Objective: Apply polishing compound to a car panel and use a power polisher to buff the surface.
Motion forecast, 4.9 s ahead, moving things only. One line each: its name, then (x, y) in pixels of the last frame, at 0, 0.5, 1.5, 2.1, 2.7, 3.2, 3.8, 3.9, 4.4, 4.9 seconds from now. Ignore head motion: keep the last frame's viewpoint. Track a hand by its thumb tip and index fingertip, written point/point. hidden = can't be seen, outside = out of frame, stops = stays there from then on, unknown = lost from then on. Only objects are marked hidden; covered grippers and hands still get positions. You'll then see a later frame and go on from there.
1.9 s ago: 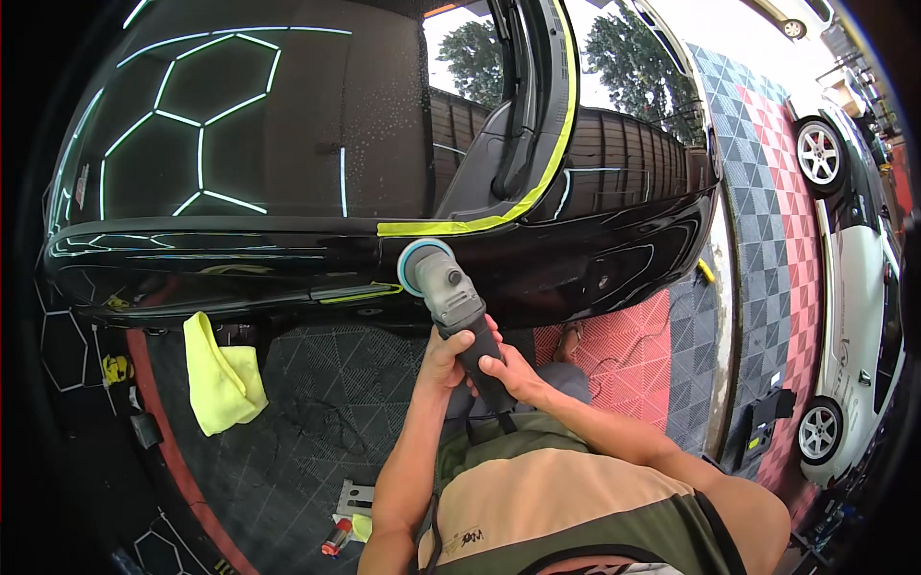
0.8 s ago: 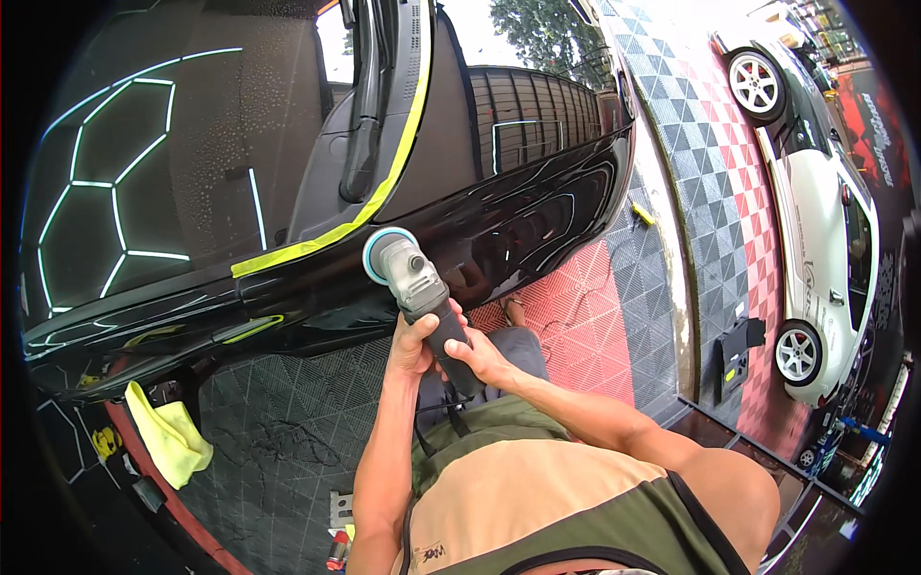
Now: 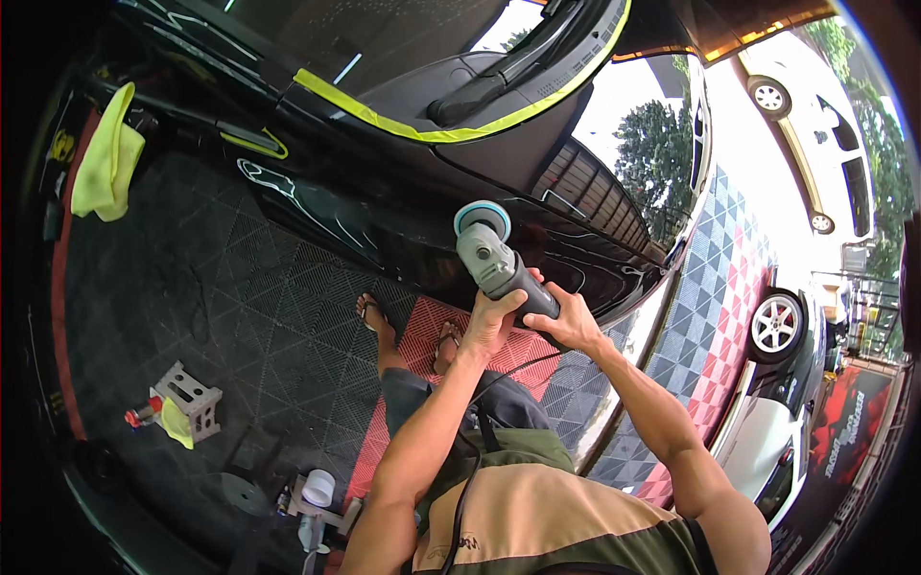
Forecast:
grey power polisher with blue pad: (499, 269) (528, 263) (383, 203) (346, 199) (346, 202) (333, 169) (432, 213) (418, 209) (397, 206) (477, 226)
left hand: (522, 290)/(520, 258) (557, 287)/(554, 254) (392, 220)/(409, 186) (339, 211)/(369, 182) (335, 212)/(368, 186) (320, 182)/(355, 154) (439, 223)/(450, 197) (423, 219)/(436, 193) (406, 218)/(424, 198) (504, 239)/(504, 216)
right hand: (522, 316)/(539, 296) (560, 306)/(576, 274) (426, 247)/(460, 204) (379, 240)/(418, 202) (379, 244)/(417, 213) (365, 221)/(408, 196) (463, 258)/(495, 231) (449, 253)/(482, 226) (426, 254)/(459, 225) (511, 271)/(532, 243)

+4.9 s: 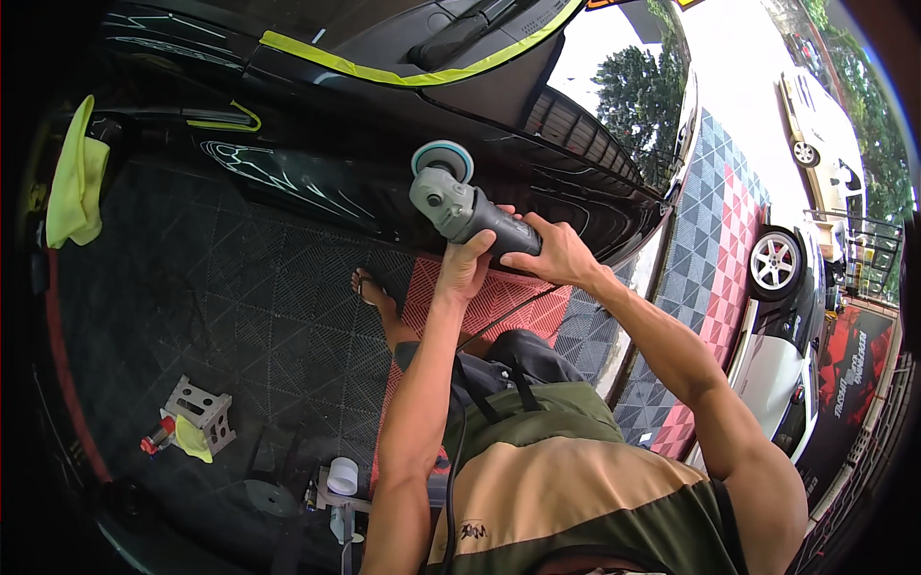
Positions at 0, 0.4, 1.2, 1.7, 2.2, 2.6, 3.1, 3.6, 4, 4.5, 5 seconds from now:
grey power polisher with blue pad: (463, 213) (480, 203) (476, 200) (409, 197) (420, 203) (498, 213) (417, 203) (442, 206) (518, 215) (409, 197) (330, 186)
left hand: (495, 231)/(492, 198) (510, 220)/(506, 191) (514, 214)/(510, 184) (436, 207)/(439, 181) (445, 222)/(450, 188) (529, 235)/(527, 200) (439, 223)/(448, 184) (471, 229)/(475, 190) (550, 241)/(547, 203) (432, 216)/(441, 177) (331, 205)/(362, 166)
right hand: (505, 259)/(524, 222) (520, 248)/(536, 219) (527, 241)/(539, 208) (459, 241)/(481, 204) (463, 251)/(490, 214) (534, 260)/(552, 223) (461, 252)/(489, 209) (490, 256)/(516, 219) (554, 262)/(574, 226) (458, 245)/(484, 200) (371, 234)/(408, 187)

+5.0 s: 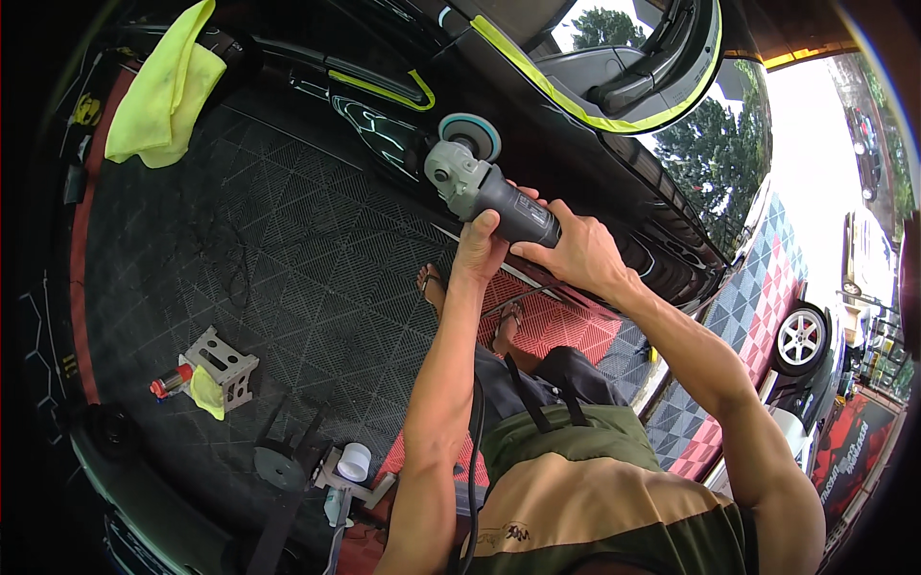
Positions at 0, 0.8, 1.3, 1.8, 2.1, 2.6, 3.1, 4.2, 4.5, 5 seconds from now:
grey power polisher with blue pad: (484, 191) (473, 205) (465, 204) (457, 189) (467, 187) (473, 193) (465, 162) (511, 160) (502, 143) (524, 203)
left hand: (495, 211)/(514, 180) (487, 222)/(499, 200) (482, 215)/(483, 195) (470, 209)/(491, 184) (482, 209)/(502, 181) (486, 216)/(505, 187) (479, 183)/(502, 155) (548, 174)/(533, 151) (523, 142)/(528, 134) (554, 224)/(549, 205)
right hand: (518, 247)/(550, 212) (501, 262)/(534, 241) (491, 257)/(515, 239) (491, 253)/(524, 224) (503, 252)/(537, 222) (506, 256)/(543, 226) (502, 235)/(539, 202) (545, 217)/(520, 229) (525, 202)/(488, 220) (521, 264)/(492, 256)

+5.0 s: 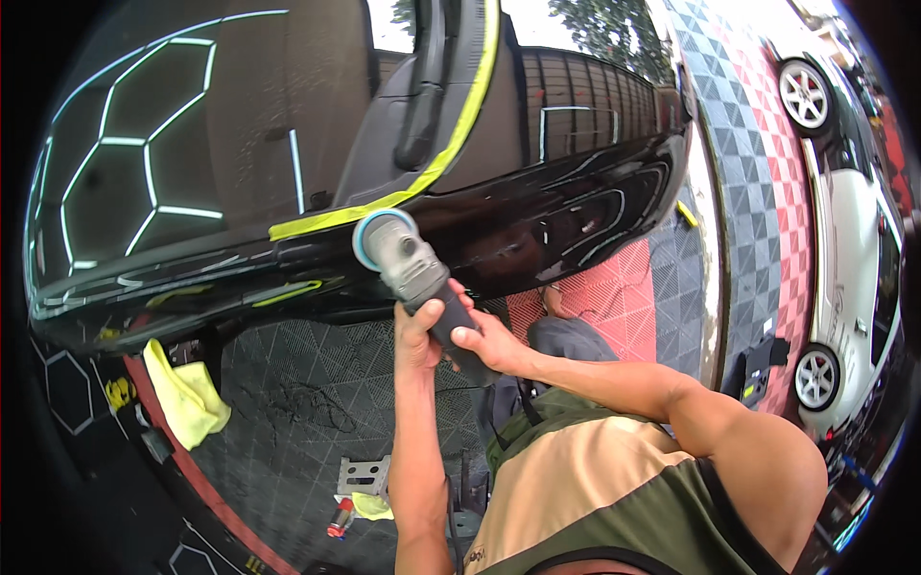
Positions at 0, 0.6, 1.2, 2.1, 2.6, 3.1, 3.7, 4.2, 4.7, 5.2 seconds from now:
grey power polisher with blue pad: (422, 283) (516, 259) (503, 269) (401, 287) (384, 283) (488, 253) (403, 280) (368, 292) (303, 297) (376, 286)
left hand: (437, 300)/(442, 263) (538, 272)/(536, 249) (516, 287)/(518, 275) (414, 323)/(412, 294) (389, 316)/(387, 291) (501, 271)/(490, 257) (407, 307)/(409, 283) (376, 314)/(372, 291) (308, 338)/(311, 308) (384, 319)/(379, 294)
right hand: (451, 329)/(444, 319) (528, 304)/(508, 302) (510, 316)/(480, 313) (362, 333)/(354, 324) (336, 318)/(330, 305) (453, 281)/(430, 271) (364, 319)/(356, 294) (323, 325)/(314, 311) (251, 335)/(257, 301) (325, 318)/(318, 298)

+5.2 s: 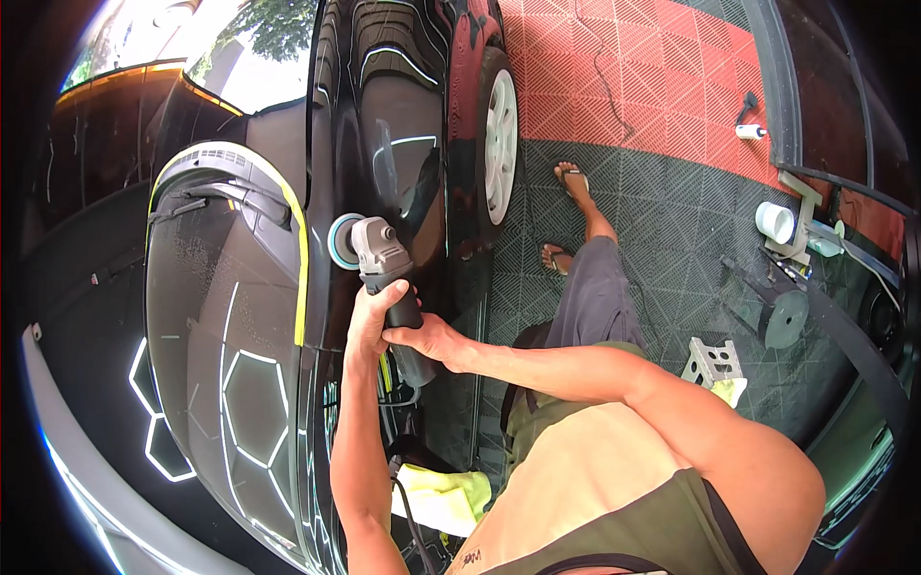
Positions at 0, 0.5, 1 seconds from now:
grey power polisher with blue pad: (386, 273) (376, 239) (381, 204)
left hand: (405, 279)/(403, 273) (391, 239)/(397, 242) (395, 201)/(400, 203)
right hand: (385, 333)/(388, 329) (376, 298)/(382, 300) (378, 260)/(384, 266)

